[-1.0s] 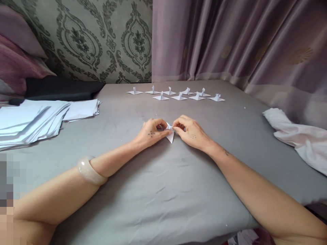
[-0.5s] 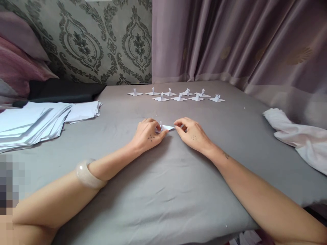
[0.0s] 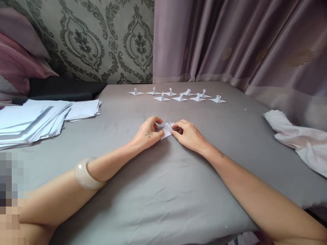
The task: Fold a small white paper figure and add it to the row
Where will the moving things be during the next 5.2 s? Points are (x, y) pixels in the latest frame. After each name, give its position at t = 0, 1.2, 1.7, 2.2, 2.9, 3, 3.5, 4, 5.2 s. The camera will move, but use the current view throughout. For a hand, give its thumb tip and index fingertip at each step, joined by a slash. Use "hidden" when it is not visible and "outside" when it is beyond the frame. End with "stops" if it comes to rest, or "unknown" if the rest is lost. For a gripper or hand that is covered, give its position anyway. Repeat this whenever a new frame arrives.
small folded white paper figure: (167, 130) (167, 135) (166, 135) (166, 134) (167, 135) (167, 134) (167, 134) (167, 134) (157, 124)
left hand: (162, 132)/(162, 125) (167, 132)/(167, 132) (166, 131)/(167, 134) (166, 131)/(170, 132) (166, 132)/(169, 131) (166, 132)/(169, 132) (167, 132)/(169, 133) (168, 132)/(170, 134) (156, 120)/(157, 122)
right hand: (172, 132)/(172, 131) (174, 133)/(170, 132) (166, 128)/(170, 135) (168, 128)/(173, 132) (169, 130)/(173, 131) (168, 131)/(173, 131) (168, 132)/(173, 132) (172, 132)/(175, 134) (172, 124)/(169, 122)

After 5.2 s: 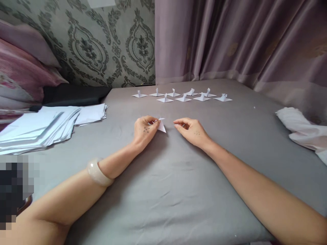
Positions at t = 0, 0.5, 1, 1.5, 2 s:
small folded white paper figure: (161, 126) (156, 123) (144, 101) stops
left hand: (160, 122)/(160, 124) (152, 125)/(151, 125) (142, 103)/(141, 104) (145, 100)/(145, 102) (146, 101)/(145, 103)

